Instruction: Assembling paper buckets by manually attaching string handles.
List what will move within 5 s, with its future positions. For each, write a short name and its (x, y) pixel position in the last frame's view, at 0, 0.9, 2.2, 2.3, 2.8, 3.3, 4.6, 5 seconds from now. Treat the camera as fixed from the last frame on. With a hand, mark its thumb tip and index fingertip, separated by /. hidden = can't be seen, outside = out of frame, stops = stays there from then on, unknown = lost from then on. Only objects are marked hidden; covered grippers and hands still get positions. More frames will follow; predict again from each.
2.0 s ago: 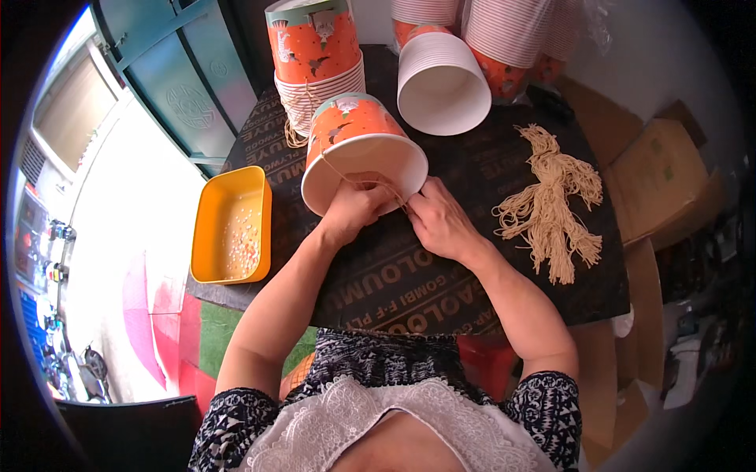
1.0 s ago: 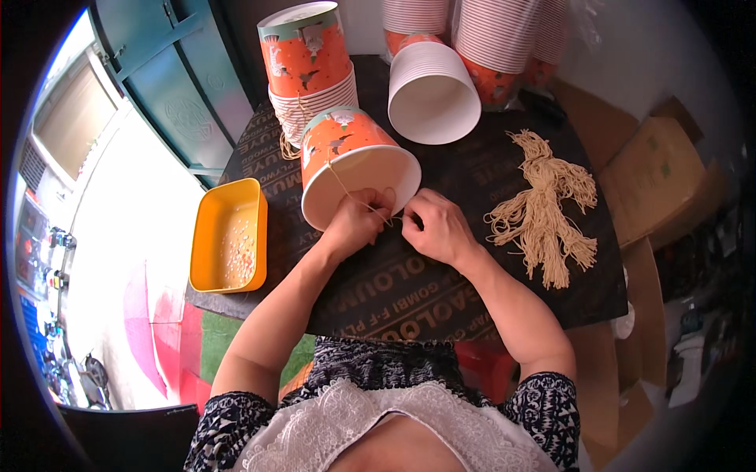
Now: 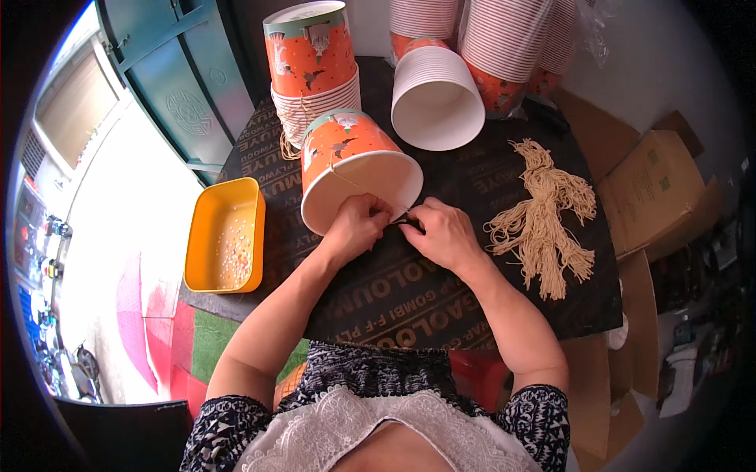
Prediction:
beige string handle: (367, 196) (388, 210) (368, 204) (368, 203) (366, 197) (358, 200) stops
left hand: (389, 214)/(387, 221) (392, 217)/(390, 224) (391, 208)/(385, 211) (390, 208)/(385, 210) (392, 207)/(389, 209) (390, 202)/(386, 207) (382, 206)/(387, 199) (387, 214)/(383, 210)
right hand: (408, 225)/(416, 220) (460, 185)/(443, 188) (402, 209)/(405, 209) (401, 208)/(404, 208) (397, 204)/(396, 194) (400, 204)/(401, 200) stops

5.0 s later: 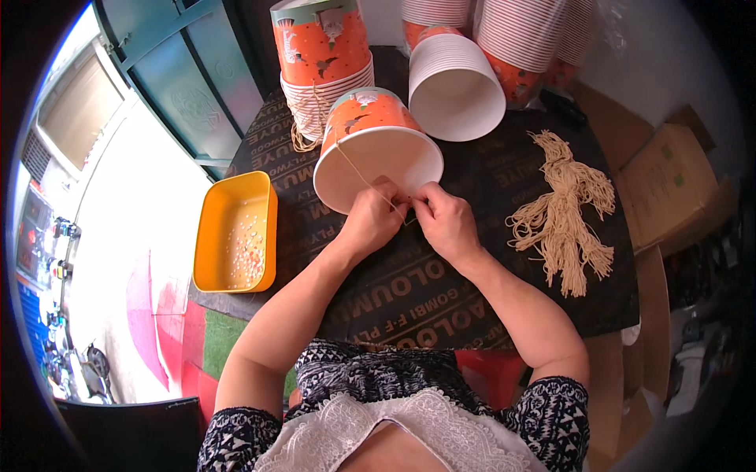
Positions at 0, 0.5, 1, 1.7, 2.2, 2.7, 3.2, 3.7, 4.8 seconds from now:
orange printed paper bucket: (376, 151) (376, 151) (377, 151) (375, 151) (378, 151) (371, 152) (371, 151) (375, 149) (430, 118)
beige string handle: (376, 191) (377, 191) (376, 192) (376, 193) (378, 196) (375, 196) (376, 190) (379, 186) (431, 154)
right hand: (415, 200)/(420, 197) (417, 199)/(420, 194) (417, 205)/(420, 205) (418, 202)/(417, 200) (416, 201)/(416, 200) (415, 204)/(416, 201) (424, 213)/(423, 209) (424, 212)/(420, 211) (452, 168)/(448, 193)

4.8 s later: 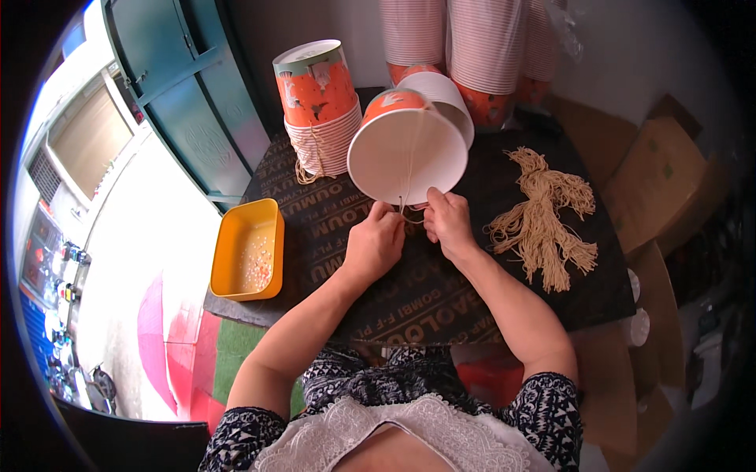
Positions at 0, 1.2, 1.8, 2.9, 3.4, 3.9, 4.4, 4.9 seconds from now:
orange printed paper bucket: (406, 146) (376, 148) (420, 136) (292, 154) (215, 95) (248, 53) (297, 41) (306, 62)
beige string handle: (410, 177) (395, 216) (406, 220) (375, 219) (241, 151) (269, 114) (305, 97) (310, 124)
left hand: (403, 223)/(399, 221) (342, 191)/(333, 168) (316, 177)/(344, 169) (206, 170)/(219, 165) (179, 81)/(175, 87) (212, 36)/(210, 47) (273, 18)/(259, 23) (293, 36)/(274, 34)
right hand: (430, 188)/(428, 210) (437, 188)/(433, 177) (452, 174)/(449, 196) (438, 191)/(427, 186) (422, 204)/(415, 202) (413, 222)/(409, 218) (411, 230)/(408, 226) (410, 233)/(407, 228)

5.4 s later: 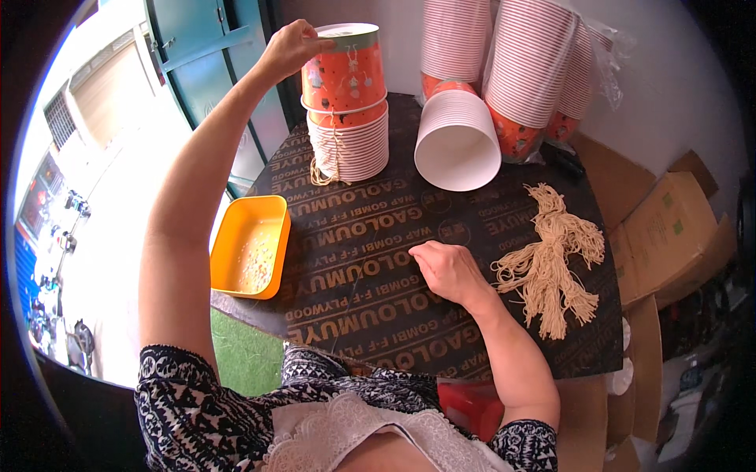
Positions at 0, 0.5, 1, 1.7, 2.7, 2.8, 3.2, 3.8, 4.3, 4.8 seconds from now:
left hand: (334, 45)/(314, 37) (336, 51)/(315, 43) (338, 53)/(318, 46) (339, 52)/(319, 45) (338, 59)/(319, 50) (338, 59)/(319, 51) (337, 62)/(318, 53) (350, 86)/(342, 68) (416, 154)/(399, 153) (404, 152)/(398, 154)
right hand: (418, 256)/(416, 250) (418, 256)/(416, 250) (419, 256)/(417, 250) (422, 256)/(418, 250) (422, 256)/(417, 250) (422, 256)/(418, 250) (422, 255)/(418, 250) (427, 248)/(423, 242) (451, 223)/(449, 219) (449, 226)/(448, 224)

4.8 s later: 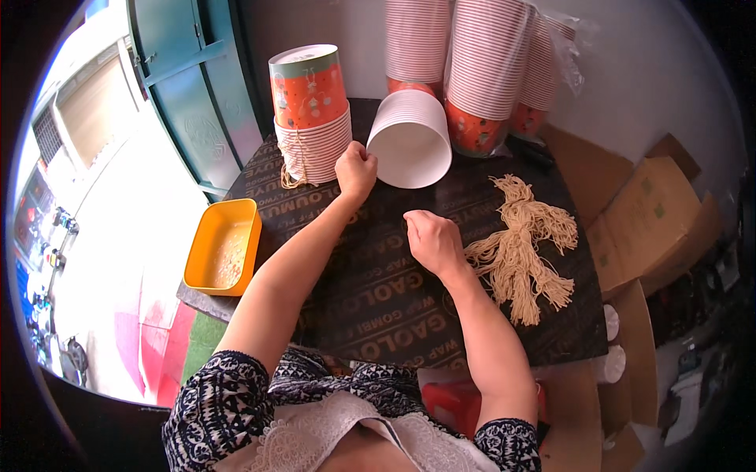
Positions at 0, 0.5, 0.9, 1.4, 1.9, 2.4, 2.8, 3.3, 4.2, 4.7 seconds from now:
orange printed paper bucket: (409, 153) (393, 150) (390, 154) (398, 183) (400, 182) (405, 191) (387, 227) (367, 273) (368, 197) (359, 199)
orange printed paper bucket: hidden hidden (392, 114) (401, 138) (397, 129) (394, 147) stops
left hand: (368, 153)/(362, 155) (357, 157)/(358, 162) (354, 170)/(358, 174) (359, 198)/(362, 202) (364, 204)/(367, 174) (337, 178)/(363, 172) (302, 167)/(337, 154) (339, 245)/(358, 182) (335, 186)/(335, 171) (367, 208)/(366, 180)
right hand: (411, 219)/(411, 217) (410, 222)/(408, 219) (416, 216)/(419, 213) (431, 195)/(449, 198) (445, 201)/(445, 167) (458, 192)/(457, 178) (440, 196)/(438, 182) (420, 204)/(418, 202) (405, 213)/(397, 212) (413, 211)/(400, 213)

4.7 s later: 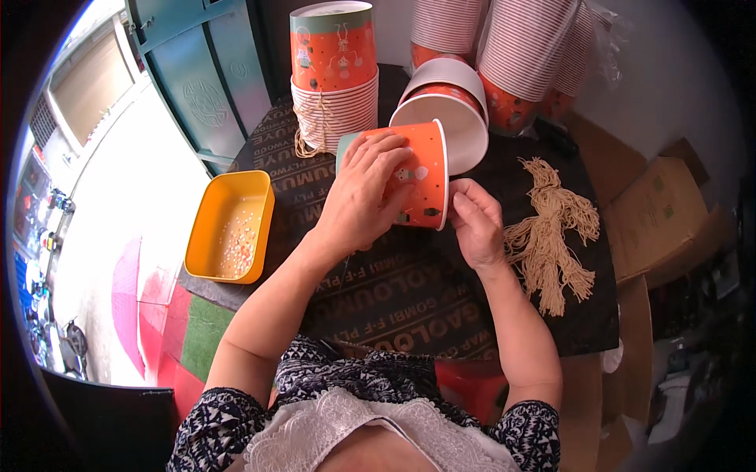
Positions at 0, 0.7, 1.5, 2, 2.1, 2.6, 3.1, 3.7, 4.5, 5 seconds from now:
orange printed paper bucket: (396, 175) (395, 169) (401, 170) (401, 170) (401, 170) (402, 168) (403, 169) (411, 164) (418, 154) (429, 156)
left hand: (406, 186)/(409, 155) (399, 178)/(402, 147) (410, 197)/(411, 191) (418, 204)/(418, 195) (418, 204)/(417, 196) (415, 205)/(413, 197) (410, 205)/(412, 197) (413, 205)/(417, 200) (437, 204)/(424, 190) (441, 205)/(433, 190)
right hand: (454, 192)/(439, 193) (448, 202)/(434, 191) (436, 204)/(432, 188) (427, 210)/(423, 197) (424, 211)/(423, 199) (419, 213)/(423, 205) (417, 215)/(422, 206) (423, 211)/(420, 195) (433, 211)/(436, 180) (441, 210)/(447, 187)

